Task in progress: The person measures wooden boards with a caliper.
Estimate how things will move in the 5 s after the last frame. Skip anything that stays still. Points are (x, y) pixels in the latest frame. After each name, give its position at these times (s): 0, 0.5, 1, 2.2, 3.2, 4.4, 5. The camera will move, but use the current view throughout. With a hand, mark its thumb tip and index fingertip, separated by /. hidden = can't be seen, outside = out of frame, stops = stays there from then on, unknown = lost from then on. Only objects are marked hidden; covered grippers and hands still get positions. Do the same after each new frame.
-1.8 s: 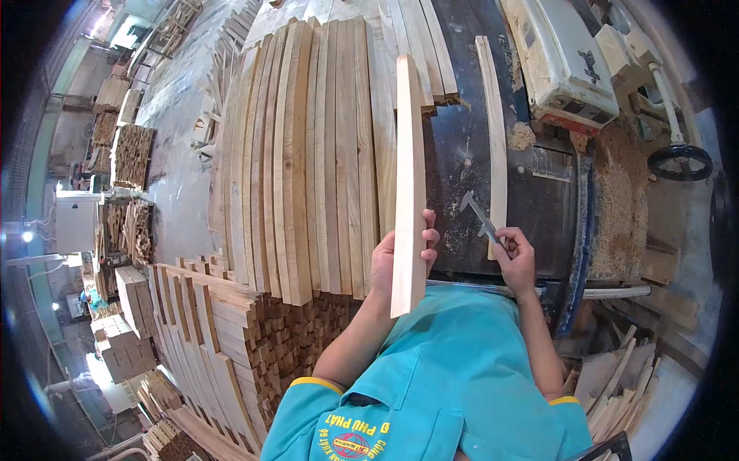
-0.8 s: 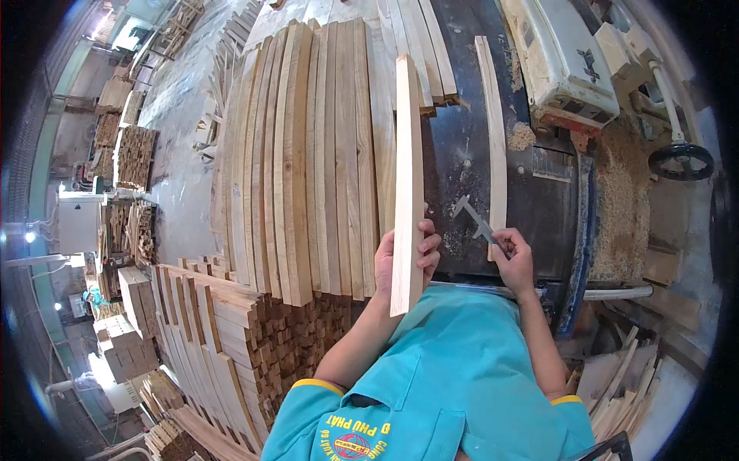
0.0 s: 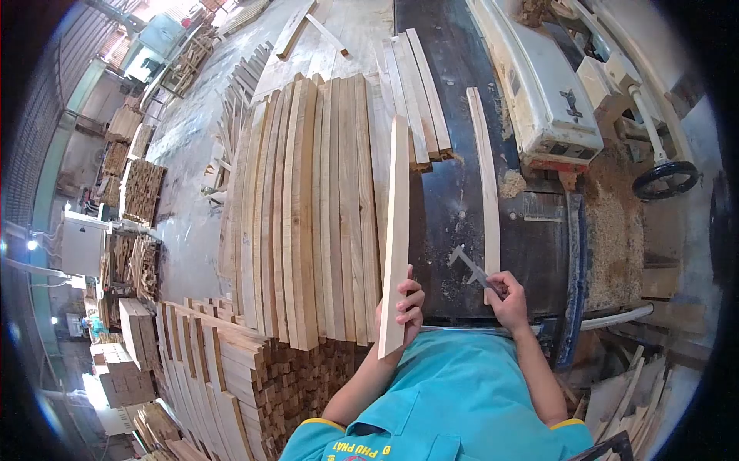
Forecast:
light wooden board with angled end: (398, 230) (418, 232) (430, 229) (440, 231) stops
metal caliper: (477, 272) (477, 272) (477, 272) (477, 272) (492, 245) (464, 255) (467, 247)
left hand: (389, 287)/(409, 268) (408, 276)/(427, 272) (441, 286)/(429, 278) (444, 289)/(428, 264) (434, 289)/(429, 268) (411, 295)/(432, 288) (428, 299)/(434, 274)
right hand: (488, 292)/(490, 282) (488, 291)/(490, 283) (488, 291)/(490, 283) (488, 292)/(490, 283) (498, 272)/(503, 254) (476, 268)/(493, 252) (483, 261)/(497, 243)

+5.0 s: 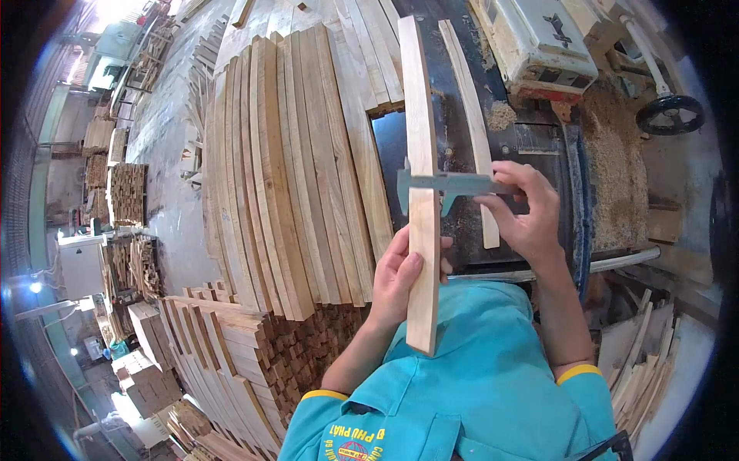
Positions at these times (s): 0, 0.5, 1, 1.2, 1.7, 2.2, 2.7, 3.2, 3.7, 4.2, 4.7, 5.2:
light wooden board with angled end: (423, 168) (419, 210) (424, 214) (426, 214) (428, 208) (436, 215) (439, 218) (442, 217) stops
metal caliper: (456, 184) (449, 198) (453, 199) (456, 199) (467, 190) (465, 198) (470, 201) (473, 201) stops
left hand: (418, 251)/(422, 221) (399, 268)/(434, 236) (400, 267)/(439, 236) (401, 267)/(441, 236) (417, 267)/(441, 247) (415, 268)/(447, 236) (415, 273)/(449, 239) (421, 270)/(451, 241) (426, 272)/(454, 249) (427, 273)/(455, 249) (429, 274)/(454, 244) (428, 270)/(453, 241)
right hand: (477, 200)/(492, 177) (470, 209)/(481, 184) (469, 216)/(494, 198) (470, 216)/(496, 198) (486, 204)/(503, 187) (479, 213)/(500, 196) (480, 217)/(505, 206) stops

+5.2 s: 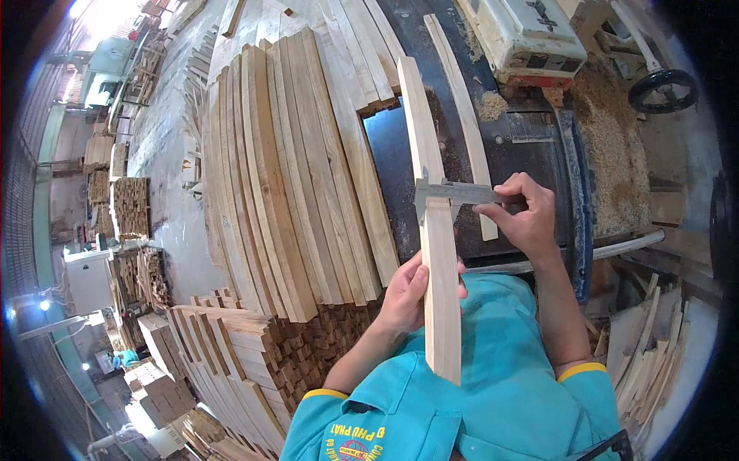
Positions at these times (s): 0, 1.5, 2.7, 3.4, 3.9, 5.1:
left hand: (419, 265)/(446, 234) (424, 268)/(450, 243) (419, 266)/(449, 235) (444, 264)/(437, 236) (440, 267)/(429, 240) (438, 269)/(433, 245)
right hand: (477, 209)/(502, 197) (476, 211)/(502, 200) (478, 212)/(506, 202) (490, 203)/(505, 181) (470, 214)/(495, 198) (471, 217)/(504, 195)

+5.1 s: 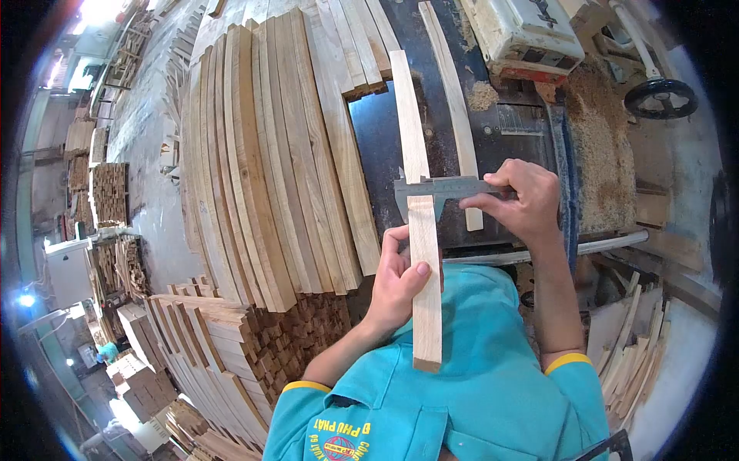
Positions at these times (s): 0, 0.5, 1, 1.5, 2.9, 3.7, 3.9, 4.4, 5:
light wooden board with angled end: (421, 205) (441, 209) (487, 226) (537, 291) (571, 302) (544, 260) (551, 267) (546, 275) (562, 284)
metal caliper: (450, 188) (470, 202) (517, 241) (560, 303) (605, 296) (591, 303) (590, 308) (589, 317) (589, 316)
left hand: (428, 260)/(421, 234) (451, 279)/(437, 241) (489, 311)/(479, 275) (526, 357)/(522, 325) (550, 349)/(554, 326) (534, 308)/(534, 288) (542, 310)/(540, 281) (527, 312)/(537, 302) (550, 331)/(544, 295)
right hand: (463, 206)/(497, 185) (484, 220)/(518, 204) (525, 257)/(555, 239) (560, 319)/(583, 297) (604, 308)/(616, 299) (592, 314)/(603, 307) (592, 319)/(602, 313) (590, 326)/(602, 322) (591, 326)/(601, 321)

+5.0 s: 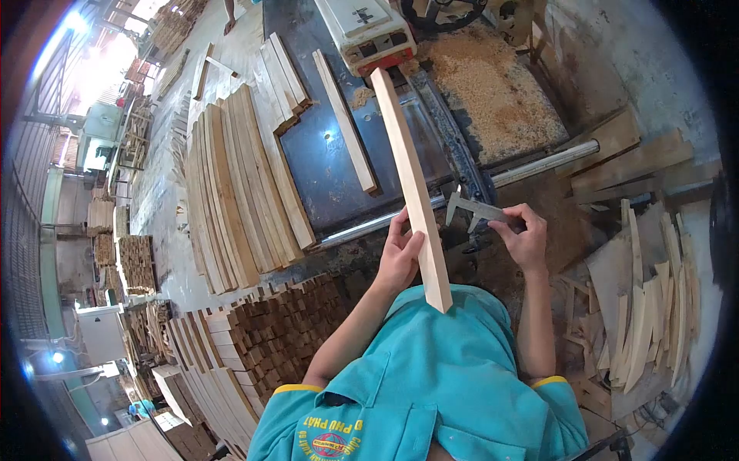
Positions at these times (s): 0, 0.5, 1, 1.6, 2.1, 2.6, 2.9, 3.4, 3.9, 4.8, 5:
light wooden board with angled end: (415, 184) (404, 185) (402, 180) (403, 178) (388, 187) (394, 200) stops
metal caliper: (480, 211) (470, 214) (467, 215) (462, 209) (440, 210) (426, 235) (429, 234) (426, 231) (431, 226) (424, 232) (426, 231)
left hand: (421, 231)/(412, 206) (427, 227)/(402, 201) (420, 219)/(400, 205) (412, 212)/(402, 201) (378, 205)/(387, 194) (378, 214)/(395, 203) (380, 213)/(396, 201) (377, 212)/(396, 200) (375, 213)/(402, 209) (378, 213)/(408, 203) (380, 213)/(408, 202)
right hand: (491, 222)/(505, 213) (479, 226)/(495, 216) (476, 226)/(491, 218) (474, 220)/(486, 212) (456, 223)/(465, 207) (443, 246)/(460, 227) (443, 247)/(467, 228) (444, 243)/(471, 226) (449, 238)/(469, 220) (441, 244)/(468, 224) (439, 245)/(468, 225)

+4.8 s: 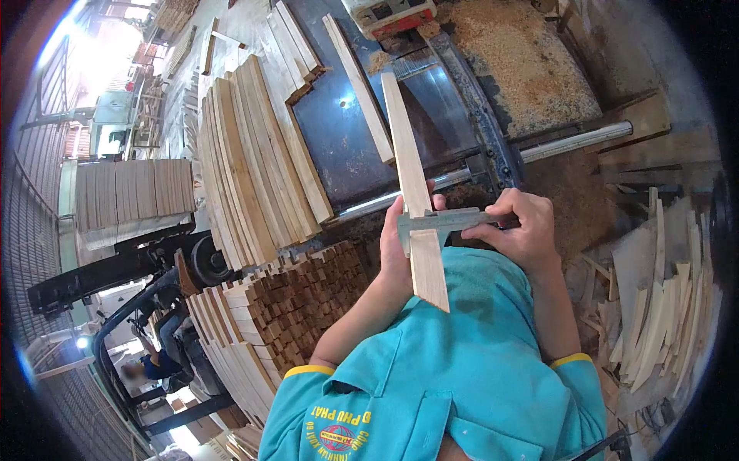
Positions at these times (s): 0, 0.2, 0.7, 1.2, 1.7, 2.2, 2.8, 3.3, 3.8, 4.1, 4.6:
light wooden board with angled end: (413, 182) (414, 182) (419, 180) (432, 179) (432, 182) (431, 184) (432, 143) (450, 114) (450, 101) stops
metal caliper: (448, 220) (450, 219) (454, 217) (466, 218) (467, 225) (467, 226) (504, 210) (518, 214) (509, 205) stops
left hand: (397, 196)/(430, 185) (399, 195)/(430, 183) (402, 192)/(435, 183) (413, 185)/(450, 204) (408, 194)/(447, 207) (413, 197)/(441, 202) (445, 175)/(440, 172) (468, 165)/(457, 149) (472, 160)/(460, 142) (473, 161)/(460, 143) (476, 166)/(461, 144)
right hand: (466, 235)/(497, 214) (464, 236)/(497, 214) (471, 232)/(503, 210) (484, 229)/(505, 204) (482, 240)/(511, 217) (482, 241)/(511, 219) (516, 224)/(539, 214) (523, 229)/(547, 220) (519, 219)/(542, 209) stops

